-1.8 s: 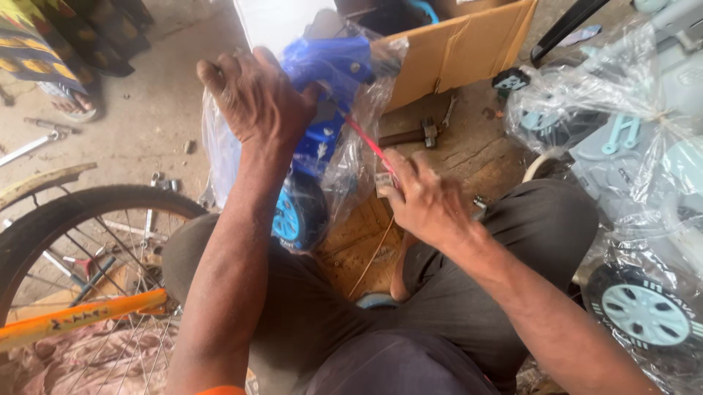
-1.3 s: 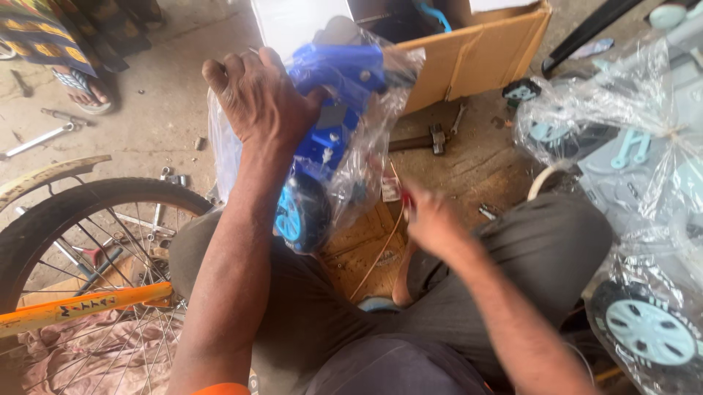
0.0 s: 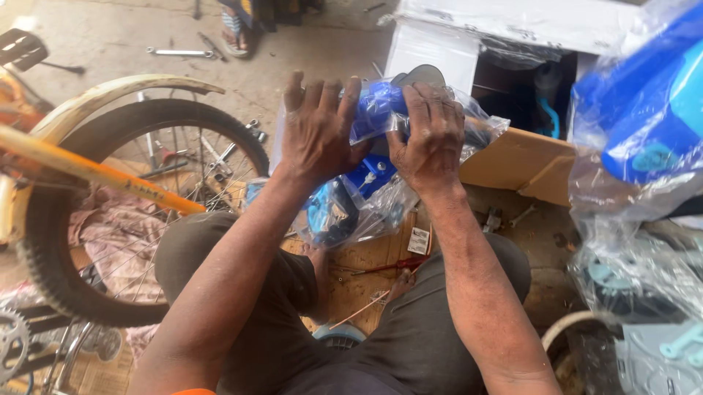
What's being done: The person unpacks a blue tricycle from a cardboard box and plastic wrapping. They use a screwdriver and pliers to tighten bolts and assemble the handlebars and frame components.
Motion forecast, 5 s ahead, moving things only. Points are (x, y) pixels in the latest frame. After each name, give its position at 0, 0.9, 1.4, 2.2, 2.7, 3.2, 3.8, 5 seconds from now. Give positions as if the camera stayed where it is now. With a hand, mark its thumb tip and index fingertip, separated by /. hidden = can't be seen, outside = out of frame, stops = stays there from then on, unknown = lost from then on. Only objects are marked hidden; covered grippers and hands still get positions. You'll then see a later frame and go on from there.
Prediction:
blue tricycle front fork with wheel and handlebars: (362, 159) (346, 153) (344, 149) (281, 183) (291, 176) (360, 142) (383, 154) (430, 173)
clear plastic bag: (373, 181) (360, 179) (358, 177) (270, 192) (286, 181) (366, 163) (391, 179) (441, 188)
left hand: (372, 139)/(350, 76) (272, 99)/(284, 95) (255, 89)/(260, 82) (231, 144)/(242, 128) (213, 122)/(217, 108) (293, 99)/(306, 97) (351, 128)/(335, 80) (388, 167)/(390, 135)
right hand: (394, 118)/(409, 89) (424, 130)/(463, 83) (453, 148)/(466, 140) (262, 293)/(257, 268) (297, 264)/(307, 216) (447, 160)/(453, 146) (480, 138)/(507, 114) (365, 178)/(367, 196)

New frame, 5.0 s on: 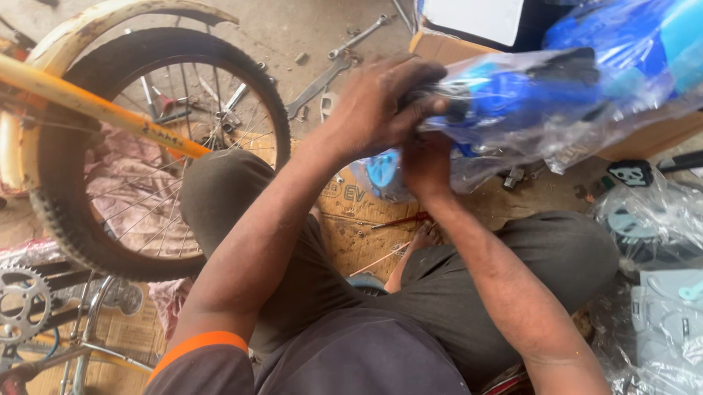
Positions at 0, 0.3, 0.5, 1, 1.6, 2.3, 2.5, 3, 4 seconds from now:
blue tricycle front fork with wheel and handlebars: (478, 115) (487, 124) (493, 119) (497, 108) (483, 112) (462, 149) (467, 142) stops
clear plastic bag: (489, 132) (493, 126) (494, 119) (499, 110) (490, 115) (457, 140) (462, 132) (467, 127) (455, 120)
left hand: (440, 105)/(442, 69) (341, 131)/(350, 126) (357, 145)/(362, 126) (380, 134)/(377, 115) (349, 128)/(352, 123) (369, 141)/(374, 130) (385, 138)/(385, 127) (396, 115)/(390, 104) (374, 122)/(376, 112)
right hand: (398, 124)/(398, 144) (431, 107)/(423, 119) (442, 89)/(437, 99) (438, 74)/(432, 95) (436, 94)/(428, 108) (523, 153)/(513, 155) (500, 163)/(504, 169) (421, 142)/(428, 150) (436, 138)/(438, 141)

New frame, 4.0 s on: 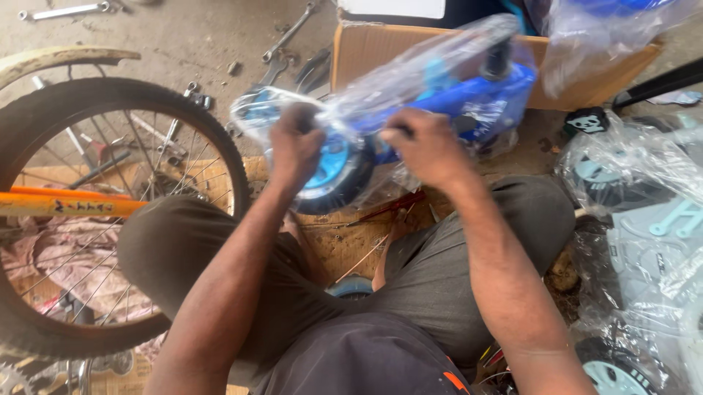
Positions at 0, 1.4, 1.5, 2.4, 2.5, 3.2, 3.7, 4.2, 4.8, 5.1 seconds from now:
blue tricycle front fork with wheel and handlebars: (417, 126) (413, 128) (413, 126) (417, 137) (411, 132) (405, 146) (384, 149) (390, 156) stops
clear plastic bag: (401, 110) (399, 114) (399, 112) (405, 121) (403, 118) (403, 138) (378, 141) (383, 141) (386, 149) (384, 149)
left hand: (320, 127)/(320, 117) (333, 123)/(322, 114) (333, 124)/(326, 112) (352, 120)/(341, 105) (350, 110)/(343, 96) (373, 107)/(369, 94) (352, 122)/(353, 113) (358, 114)/(355, 104) (354, 114)/(354, 114) (347, 112)/(343, 108)
right hand: (385, 134)/(389, 135) (338, 126)/(348, 139) (337, 126)/(346, 139) (357, 128)/(364, 134) (359, 125)/(364, 135) (372, 107)/(372, 93) (365, 119)/(365, 106) (370, 111)/(369, 101) (369, 123)/(369, 111) (363, 117)/(366, 106)

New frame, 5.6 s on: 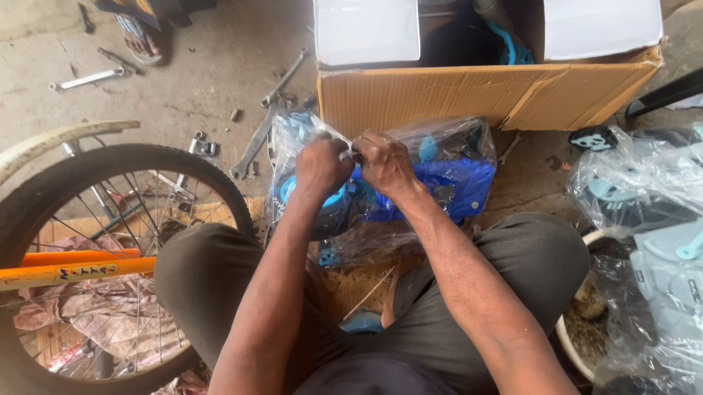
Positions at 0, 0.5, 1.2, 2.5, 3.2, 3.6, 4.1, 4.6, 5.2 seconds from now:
blue tricycle front fork with wheel and handlebars: (390, 192) (390, 192) (390, 192) (390, 192) (392, 188) (399, 199) (404, 101) (442, 64) outside
clear plastic bag: (382, 184) (382, 187) (380, 191) (373, 200) (359, 199) (369, 185) (334, 122) (304, 80) (209, 145)
left hand: (352, 157)/(347, 151) (343, 154)/(344, 144) (317, 145)/(317, 142) (330, 228)/(358, 214) (346, 247)/(316, 235) (276, 124)/(238, 94) (209, 132)/(168, 96) (85, 69)/(89, 90) (158, 286)/(154, 297)
right hand: (364, 145)/(358, 147) (360, 149)/(359, 146) (361, 149)/(368, 142) (438, 145)/(439, 137) (353, 171)/(352, 165) (355, 206)/(356, 197) (449, 107)/(448, 85) (486, 82)/(494, 42) (575, 23)/(602, 4)

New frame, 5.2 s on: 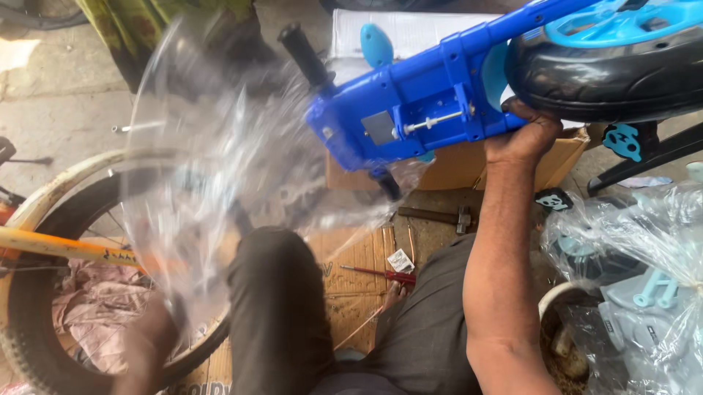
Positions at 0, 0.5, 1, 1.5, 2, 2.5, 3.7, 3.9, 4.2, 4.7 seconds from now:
blue tricycle front fork with wheel and handlebars: (483, 86) (433, 103) (382, 134) (417, 174) (394, 233) (404, 243) (390, 256) stops
clear plastic bag: (236, 176) (239, 263) (261, 245) stops
left hand: (164, 296)/(159, 305) (142, 320)/(128, 326) (329, 182)/(313, 157) (267, 130)/(265, 131) (346, 203)/(338, 192) (383, 166)/(364, 174) (369, 252)/(371, 245) (367, 253)/(368, 246) (375, 252)/(375, 250) (373, 257)/(377, 251)
right hand: (515, 106)/(532, 95) (470, 112)/(475, 95) (424, 138)/(428, 130) (452, 179)/(460, 164) (413, 244)/(424, 236) (416, 261)/(433, 252) (407, 252)/(410, 254) (409, 250)/(413, 255) (400, 261)/(402, 278) (388, 247)/(389, 245)

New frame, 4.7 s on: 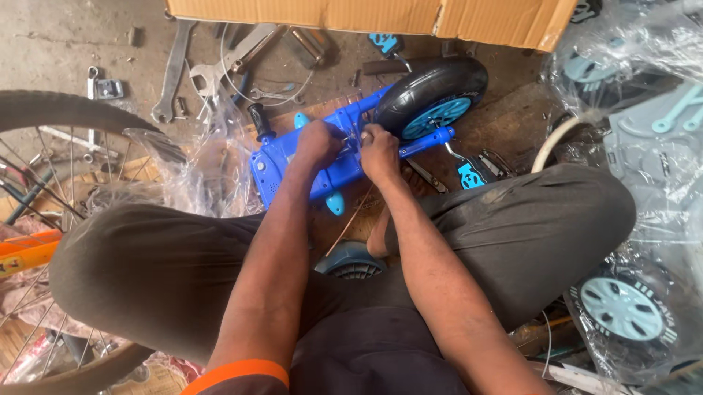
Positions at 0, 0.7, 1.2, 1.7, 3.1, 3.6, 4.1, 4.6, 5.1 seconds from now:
blue tricycle front fork with wheel and handlebars: (365, 134) (366, 134) (365, 134) (365, 135) (399, 118) (354, 141) stops
blue-handled pliers: (241, 88) (241, 88) (241, 88) (241, 88) (241, 88) (241, 88) (241, 88) (220, 90) (288, 76)
left hand: (344, 140)/(348, 131) (351, 128)/(344, 128) (358, 120)/(344, 113) (369, 126)/(344, 110) outside (279, 3)/(277, 11) (229, 113)/(207, 116) (218, 111)/(210, 122) (265, 79)/(266, 74)
right hand: (361, 124)/(361, 121) (353, 136)/(347, 135) (353, 137)/(347, 136) (353, 132)/(346, 131) (346, 95)/(350, 103) (339, 71)/(340, 59) (358, 74)/(357, 53) (377, 63)/(378, 43) (321, 89)/(326, 12)

